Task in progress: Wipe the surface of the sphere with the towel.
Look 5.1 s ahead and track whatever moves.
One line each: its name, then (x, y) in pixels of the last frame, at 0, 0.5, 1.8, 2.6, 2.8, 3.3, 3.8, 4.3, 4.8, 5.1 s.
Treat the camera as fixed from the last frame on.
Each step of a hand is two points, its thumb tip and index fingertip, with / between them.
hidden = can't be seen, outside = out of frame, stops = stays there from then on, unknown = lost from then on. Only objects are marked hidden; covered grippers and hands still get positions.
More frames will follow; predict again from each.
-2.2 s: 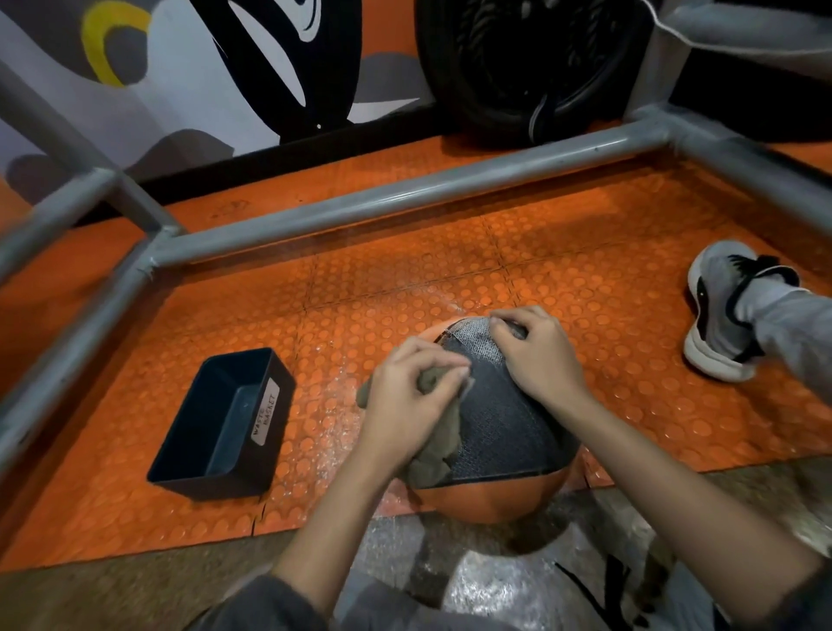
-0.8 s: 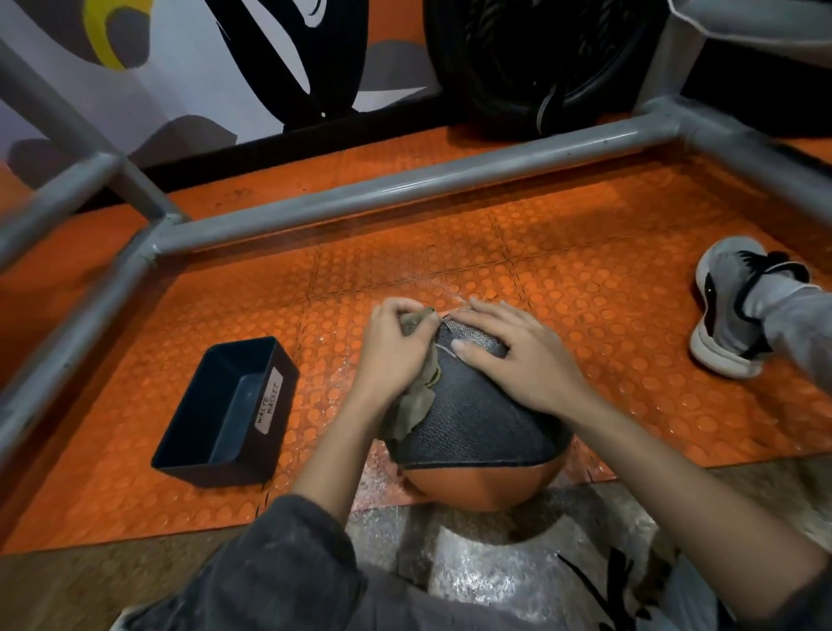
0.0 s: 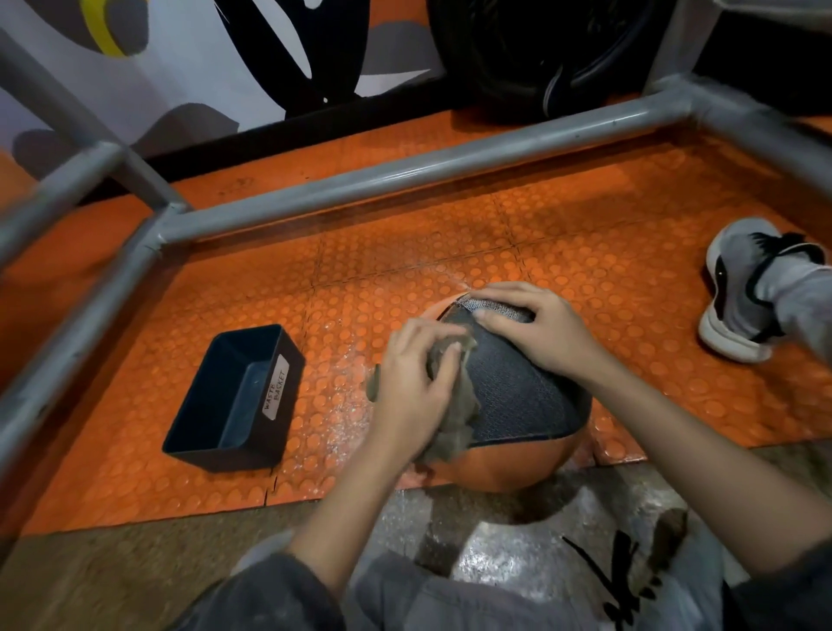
orange and black medicine ball: (501, 393) (509, 379) (482, 398) (480, 400) (485, 398) (482, 399) (484, 400) (487, 392) (476, 389) (478, 381)
olive green towel: (449, 397) (451, 383) (424, 386) (410, 363) (425, 397) (408, 363) (418, 386) (436, 399) (479, 359) (530, 344)
left hand: (458, 340)/(470, 333) (450, 323)/(461, 314) (450, 322)/(462, 312) (437, 303)/(452, 297) (455, 344)/(471, 343) (435, 301)/(449, 298) (437, 318)/(450, 311) (437, 370)/(430, 315) (418, 281)/(430, 272) (433, 299)/(440, 290)
right hand: (471, 310)/(465, 290) (505, 284)/(500, 273) (463, 372)/(455, 296) (469, 377)/(458, 300) (468, 373)/(458, 298) (469, 369)/(460, 297) (471, 371)/(460, 297) (469, 339)/(469, 293) (480, 341)/(482, 306) (534, 317)/(531, 292)

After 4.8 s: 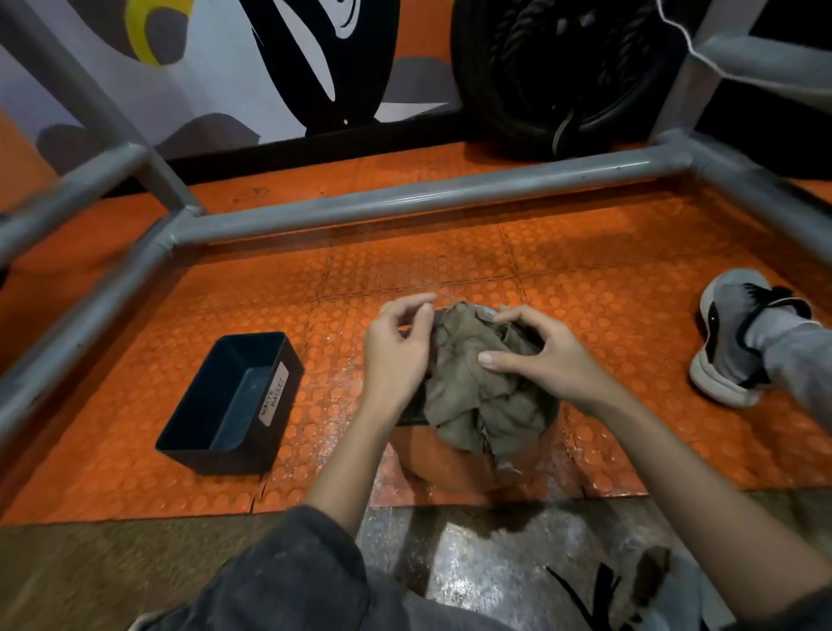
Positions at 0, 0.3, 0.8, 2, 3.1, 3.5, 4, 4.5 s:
orange and black medicine ball: (473, 410) (476, 403) (473, 411) (484, 426) (488, 436) (481, 427) (484, 430) (465, 438)
olive green towel: (478, 381) (528, 371) (509, 378) (536, 387) (550, 423) (525, 388) (536, 392) (524, 410)
left hand: (426, 302)/(439, 294) (438, 320)/(445, 312) (446, 335)/(445, 308) (506, 401)/(460, 323) (511, 399)/(448, 333) (501, 383)/(433, 328) (513, 393)/(448, 325) (503, 421)/(435, 341)
right hand: (480, 363)/(485, 331) (534, 346)/(533, 321) (481, 341)/(470, 329) (509, 343)/(499, 338) (518, 371)/(512, 361) (494, 338)/(491, 331) (504, 336)/(501, 334) (492, 356)/(488, 354)

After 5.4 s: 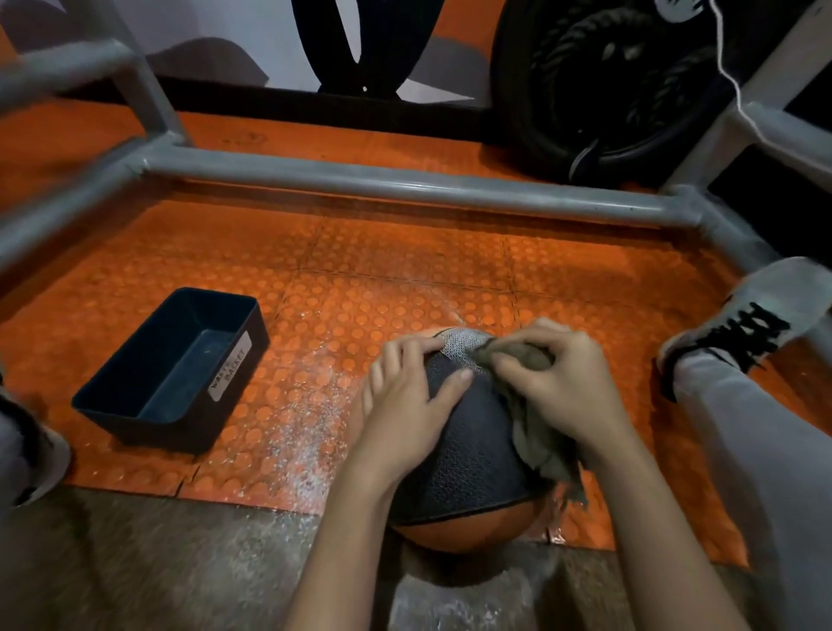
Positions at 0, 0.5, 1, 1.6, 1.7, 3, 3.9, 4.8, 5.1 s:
orange and black medicine ball: (459, 442) (462, 450) (457, 449) (447, 449) (448, 450) (452, 446) (462, 451) (402, 443) (394, 443)
olive green towel: (533, 416) (549, 418) (542, 415) (502, 453) (505, 454) (496, 440) (531, 419) (447, 457) (478, 445)
left hand: (466, 365)/(443, 333) (459, 372)/(456, 339) (441, 370)/(444, 339) (435, 369)/(444, 340) (440, 371)/(451, 341) (432, 367)/(442, 337) (430, 372)/(442, 341) (373, 343)/(367, 332) (366, 342)/(357, 331)
right hand: (491, 355)/(483, 353) (520, 357)/(512, 353) (514, 351)/(505, 350) (458, 386)/(450, 384) (466, 386)/(457, 381) (467, 371)/(457, 369) (501, 346)/(498, 351) (443, 403)/(445, 400) (479, 384)/(473, 386)

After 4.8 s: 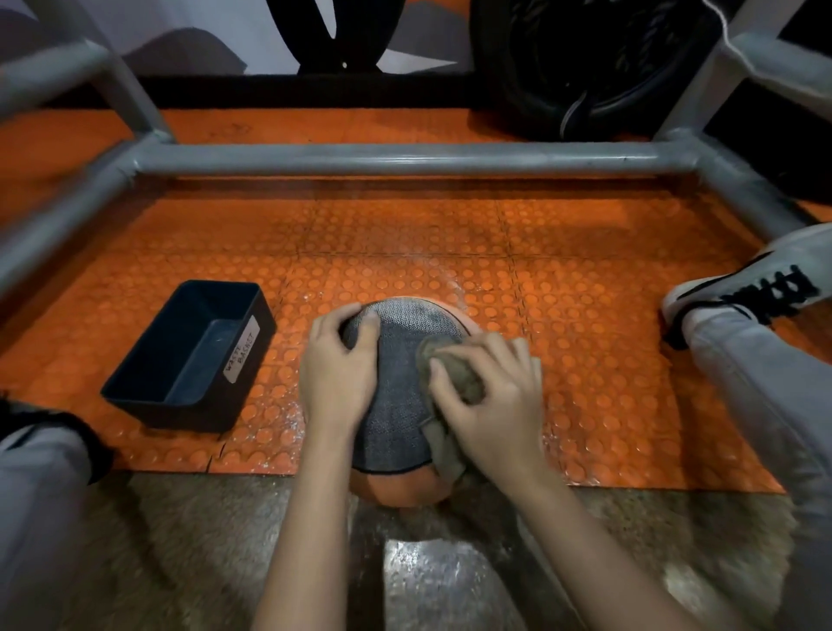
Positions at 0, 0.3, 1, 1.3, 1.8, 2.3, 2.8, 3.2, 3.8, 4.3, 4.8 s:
olive green towel: (446, 406) (476, 394) (452, 401) (503, 392) (481, 393) (486, 389) (484, 389) (509, 382) (480, 385) (488, 394) (456, 399)
left hand: (369, 310)/(364, 301) (362, 310)/(354, 301) (389, 310)/(371, 299) (411, 315)/(389, 301) (408, 323)/(388, 306) (406, 319)/(390, 305) (411, 321)/(395, 300) (408, 321)/(397, 301) (405, 316)/(388, 304) (391, 319)/(379, 303) (346, 318)/(336, 308)
right hand: (438, 356)/(441, 355) (472, 338)/(467, 340) (439, 356)/(435, 355) (492, 330)/(484, 333) (457, 331)/(449, 336) (465, 325)/(459, 329) (463, 325)/(459, 327) (485, 317)/(480, 325) (454, 328)/(451, 331) (475, 335)/(466, 339) (440, 347)/(432, 348)

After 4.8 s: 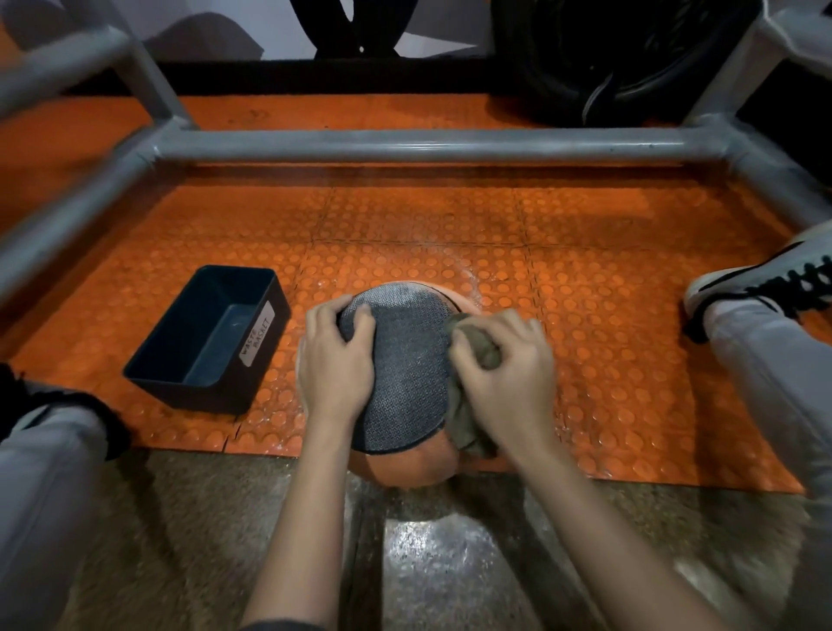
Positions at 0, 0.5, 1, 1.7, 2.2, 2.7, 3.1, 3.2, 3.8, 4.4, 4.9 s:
orange and black medicine ball: (404, 384) (410, 383) (417, 389) (446, 408) (457, 407) stops
olive green towel: (469, 386) (487, 372) (504, 384) (505, 406) (502, 407) (510, 410) (516, 402) (508, 407) (555, 383) (544, 390) (558, 389)
left hand: (360, 303)/(350, 293) (375, 304)/(358, 291) (396, 308)/(378, 294) (496, 412)/(435, 298) (501, 424)/(457, 296) (503, 418)/(457, 294) (489, 417)/(448, 298) (487, 419)/(449, 297) (500, 428)/(455, 296) (495, 434)/(454, 296) (504, 433)/(451, 296)
right hand: (454, 333)/(446, 334) (477, 315)/(467, 317) (487, 325)/(478, 329) (459, 346)/(453, 351) (465, 353)/(457, 352) (477, 351)/(468, 350) (484, 341)/(475, 344) (469, 347)/(461, 349) (521, 318)/(518, 317) (508, 326)/(501, 330) (525, 326)/(519, 327)

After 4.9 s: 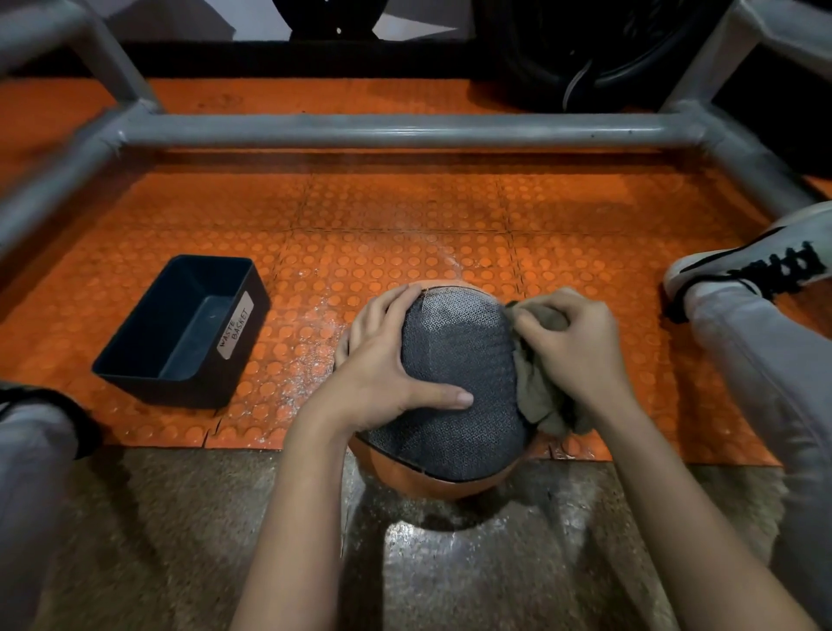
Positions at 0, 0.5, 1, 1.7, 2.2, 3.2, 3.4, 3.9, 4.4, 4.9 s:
olive green towel: (542, 372) (551, 369) (545, 361) (494, 373) (494, 387) (491, 386) (506, 378) (510, 363) (490, 365) (509, 361)
left hand: (489, 417)/(434, 281) (498, 403)/(432, 277) (487, 409)/(435, 280) (486, 404)/(452, 281) (492, 413)/(456, 285) (480, 423)/(448, 287) (484, 431)/(451, 292) (483, 429)/(450, 296) (422, 314)/(421, 297) (409, 318)/(421, 301)
right hand: (509, 310)/(503, 312) (527, 310)/(519, 308) (513, 302)/(511, 300) (453, 318)/(445, 318) (445, 335)/(437, 334) (449, 327)/(444, 326) (464, 314)/(458, 314) (464, 301)/(459, 302) (446, 303)/(446, 308) (462, 295)/(461, 302)

